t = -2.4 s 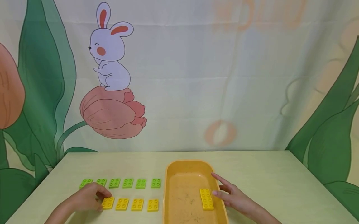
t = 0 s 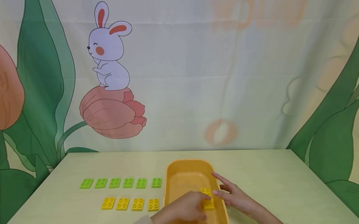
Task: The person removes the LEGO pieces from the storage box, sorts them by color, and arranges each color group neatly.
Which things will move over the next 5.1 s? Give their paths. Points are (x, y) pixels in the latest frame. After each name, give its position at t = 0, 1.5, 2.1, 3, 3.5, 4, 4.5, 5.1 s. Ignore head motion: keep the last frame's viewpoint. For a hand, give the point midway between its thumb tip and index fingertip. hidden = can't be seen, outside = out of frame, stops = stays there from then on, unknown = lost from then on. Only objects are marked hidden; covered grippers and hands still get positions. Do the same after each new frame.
yellow square LEGO brick: (209, 204) (183, 202) (136, 196) (92, 203) stops
left hand: (207, 201) (184, 197) (142, 190) (101, 195) (100, 196) (99, 196) (102, 192) (150, 182)

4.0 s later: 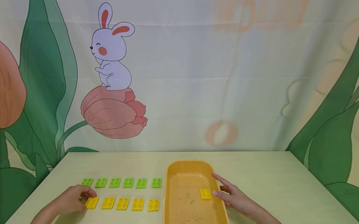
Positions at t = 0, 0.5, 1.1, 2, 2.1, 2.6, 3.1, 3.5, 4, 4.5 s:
yellow square LEGO brick: (206, 194) (206, 194) (206, 194) (206, 194) (206, 194) (203, 199) (201, 204) (200, 207) (168, 201) (120, 196)
left hand: (99, 196) (102, 191) (150, 182) (201, 189) (202, 190) (202, 195) (198, 199) (199, 200) (170, 195) (126, 191)

